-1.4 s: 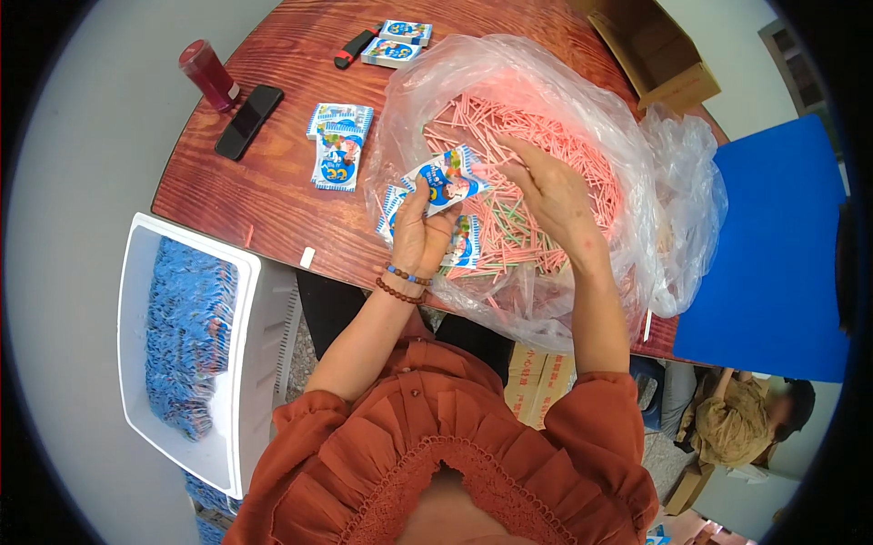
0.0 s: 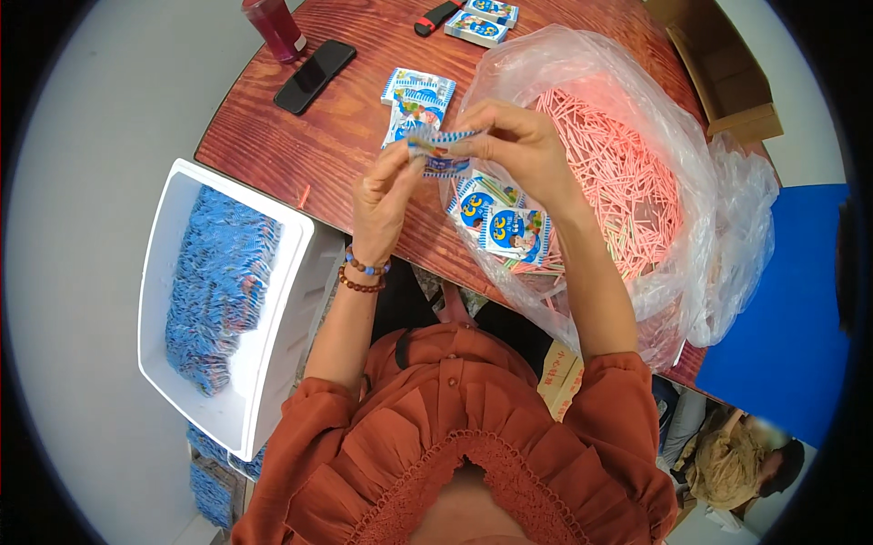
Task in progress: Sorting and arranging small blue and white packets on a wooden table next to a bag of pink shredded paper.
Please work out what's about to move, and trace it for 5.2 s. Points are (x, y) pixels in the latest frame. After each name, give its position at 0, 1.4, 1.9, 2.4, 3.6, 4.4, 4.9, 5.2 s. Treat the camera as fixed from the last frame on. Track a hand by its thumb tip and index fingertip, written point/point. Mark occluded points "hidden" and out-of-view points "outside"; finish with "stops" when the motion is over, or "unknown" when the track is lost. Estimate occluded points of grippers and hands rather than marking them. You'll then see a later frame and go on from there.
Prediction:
blue and white packet: (441, 153) (405, 148) stops
blue and white packet: (516, 233) (516, 233) (519, 234) (523, 211) (540, 219) (528, 217) (527, 220) (534, 224)
left hand: (417, 160)/(425, 147) (467, 190)/(452, 171) (490, 213)/(485, 202) (505, 195)/(505, 193) (500, 184)/(509, 199) (504, 193)/(511, 204) (504, 196)/(511, 205) (509, 200)/(516, 207)
right hand: (459, 140)/(450, 135) (580, 215)/(588, 203) (542, 216)/(543, 212) (539, 206)/(535, 203) (554, 250)/(545, 233) (605, 179)/(612, 178) (639, 174)/(631, 173) (628, 183)/(624, 183)

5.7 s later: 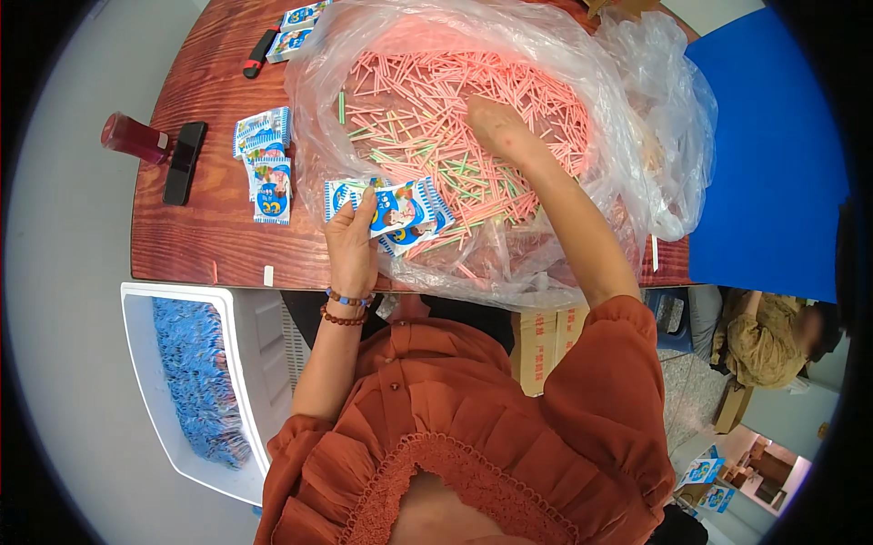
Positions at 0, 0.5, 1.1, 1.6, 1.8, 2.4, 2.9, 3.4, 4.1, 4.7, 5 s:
blue and white packet: (396, 206) (395, 204) (406, 173) (399, 168) (403, 170) (398, 169) (381, 149) (286, 184) (275, 192) stops
blue and white packet: (419, 228) (419, 228) (419, 228) (419, 228) (419, 228) (419, 228) (419, 228) (419, 228) (390, 226) (396, 205) (383, 198)
bunch of pink candy sticks: (476, 117) (506, 117) (482, 119) (480, 134) (471, 135) (426, 148) hidden hidden hidden hidden hidden
left hand: (367, 195)/(378, 195) (367, 193)/(379, 194) (371, 169)/(390, 177) (364, 166)/(388, 173) (367, 168)/(392, 174) (365, 164)/(390, 160) (356, 160)/(372, 141) (279, 205)/(287, 200) (261, 208)/(255, 214) (389, 189)/(373, 175) (380, 188)/(377, 182)
right hand: (469, 115)/(478, 109) (501, 99)/(491, 99) (501, 98)/(479, 102) (485, 119)/(465, 112) (477, 123)/(457, 116) (446, 126)/(416, 113) (401, 148)/(399, 127) (297, 166)/(296, 161) (424, 200)/(428, 179) (427, 172)/(424, 166) (416, 174)/(412, 176)

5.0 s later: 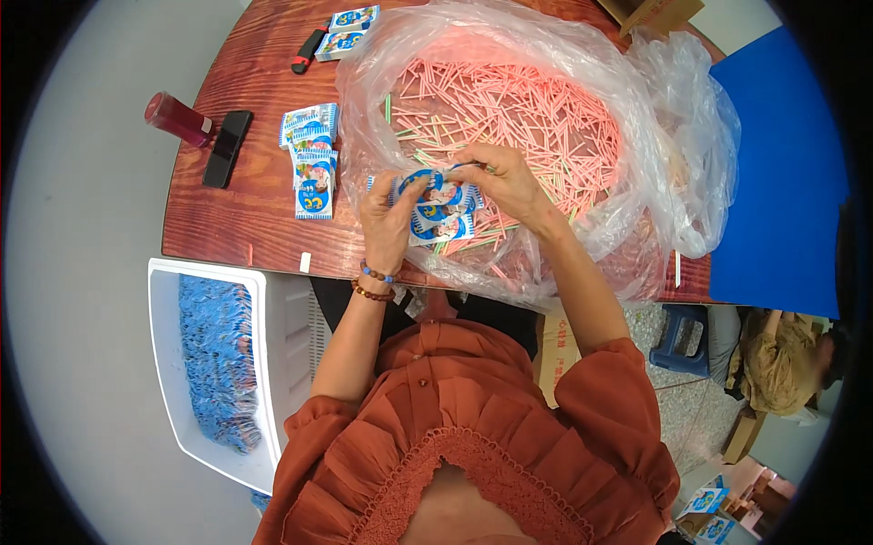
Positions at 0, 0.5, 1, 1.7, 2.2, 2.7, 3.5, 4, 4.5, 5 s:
blue and white packet: (434, 188) (427, 197) (424, 188) (419, 194) (406, 195) (409, 195) (418, 195) (427, 195) (435, 187) (426, 191)
bunch of pink candy sticks: hidden hidden hidden hidden hidden hidden (514, 113) (530, 112) (516, 89) (483, 113)
left hand: (423, 186)/(420, 181) (413, 185)/(413, 180) (395, 182)/(408, 186) (390, 186)/(404, 190) (376, 189)/(391, 188) (382, 190)/(394, 192) (387, 191)/(397, 192) (397, 189)/(406, 190) (405, 179)/(418, 185) (395, 185)/(405, 185)
right hand: (458, 175)/(454, 177) (446, 185)/(444, 187) (482, 163)/(471, 165) (524, 152)/(523, 140) (500, 159)/(485, 126) (492, 152)/(492, 135) (503, 128)/(500, 133) (517, 118)/(511, 120) (509, 97)/(509, 102) (478, 118)/(488, 115)

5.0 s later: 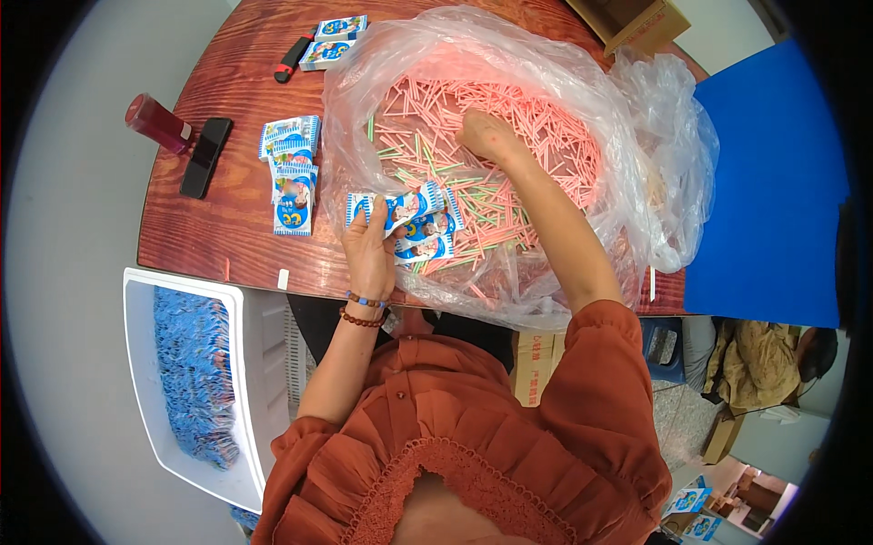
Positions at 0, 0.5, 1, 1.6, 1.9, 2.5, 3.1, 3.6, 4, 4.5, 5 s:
blue and white packet: (408, 207) (414, 210) (419, 208) (418, 192) (413, 197) (415, 182) (392, 174) (380, 171) (364, 172) (329, 186) (311, 209)
bunch of pink candy sticks: (467, 129) (500, 133) (510, 144) (497, 174) (484, 181) (438, 161) hidden hidden hidden hidden hidden
left hand: (379, 202)/(388, 202) (385, 204)/(394, 204) (390, 200)/(402, 203) (386, 188)/(406, 195) (378, 194)/(395, 192) (385, 179)/(401, 168) (369, 179)/(382, 164) (367, 184)/(365, 168) (352, 187)/(352, 171) (307, 199)/(314, 176) (262, 238)/(260, 226)
right hand: (462, 135)/(472, 132) (496, 132)/(488, 129) (495, 145)/(493, 140) (493, 162)/(476, 147) (474, 173)/(451, 155) (454, 145)/(422, 126) (426, 159)/(424, 145) (431, 136)/(421, 130) (410, 147)/(399, 141) (345, 185)/(341, 176) (308, 198)/(321, 203)

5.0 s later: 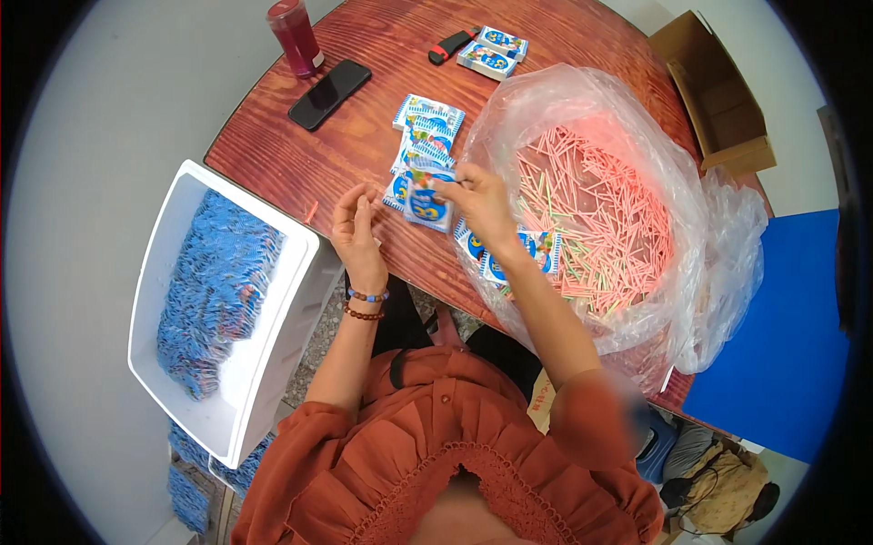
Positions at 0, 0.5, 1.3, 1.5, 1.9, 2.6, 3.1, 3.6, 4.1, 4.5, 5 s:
blue and white packet: (430, 196) (414, 183) (407, 193) stops
blue and white packet: (525, 253) (525, 253) (511, 249) (512, 249) (496, 253) (500, 254) (506, 253) (499, 251) (497, 245) stops
left hand: (366, 200)/(367, 187) (414, 212)/(389, 176) (496, 238)/(490, 221) (515, 240)/(518, 237) (500, 249)/(504, 242) (496, 245)/(502, 242) (496, 233)/(506, 240) (491, 236)/(502, 250) (485, 231)/(496, 242) (482, 233)/(493, 241) (477, 232)/(488, 239)
right hand: (432, 184)/(442, 194) (547, 216)/(551, 212) (546, 245)/(547, 246) (540, 252)/(538, 246) (525, 257)/(520, 255) (527, 253)/(519, 251) (528, 281)/(524, 263) (593, 252)/(600, 218) (599, 235)/(597, 204) (596, 234)/(592, 209) (623, 217)/(626, 211)

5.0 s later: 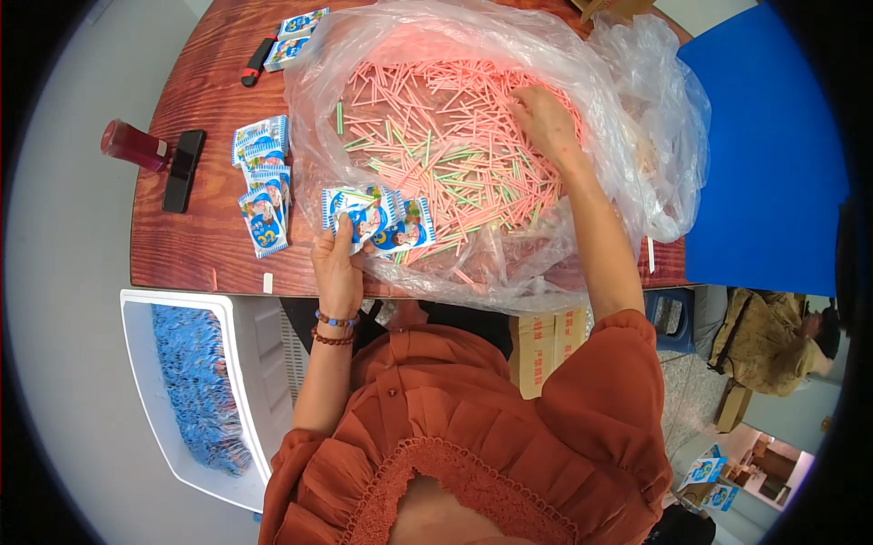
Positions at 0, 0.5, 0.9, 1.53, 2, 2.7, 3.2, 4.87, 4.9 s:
blue and white packet: (370, 219) (366, 220) (369, 218) (377, 219) (382, 218) (396, 186) (399, 177) (401, 152) (400, 151)
bunch of pink candy sticks: hidden hidden (485, 118) (519, 109) (506, 113) (474, 132) (490, 141) hidden hidden
left hand: (341, 219)/(357, 219) (339, 219)/(353, 221) (342, 218)/(356, 219) (349, 217)/(361, 216) (352, 217)/(364, 216) (362, 188)/(381, 197) (364, 181)/(386, 192) (374, 161)/(392, 149) (373, 161)/(392, 149)
right hand: (507, 114)/(510, 105) (490, 126)/(504, 109) (490, 133)/(494, 124) (504, 105)/(495, 100) (503, 104)/(492, 102) (493, 109)/(488, 108) (498, 123)/(475, 126) (445, 106)/(412, 95) (450, 103)/(415, 93)

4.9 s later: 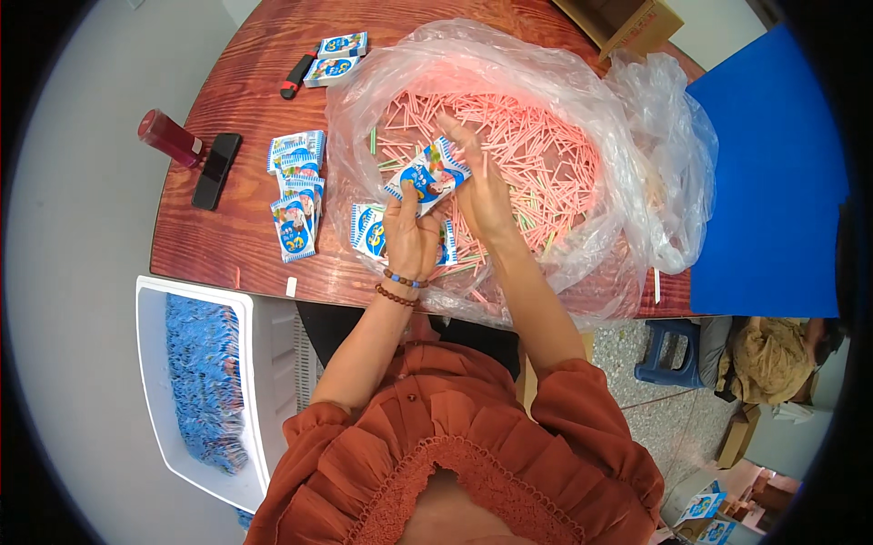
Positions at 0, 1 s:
right hand: (479, 134)/(446, 121) (525, 116)/(493, 123)

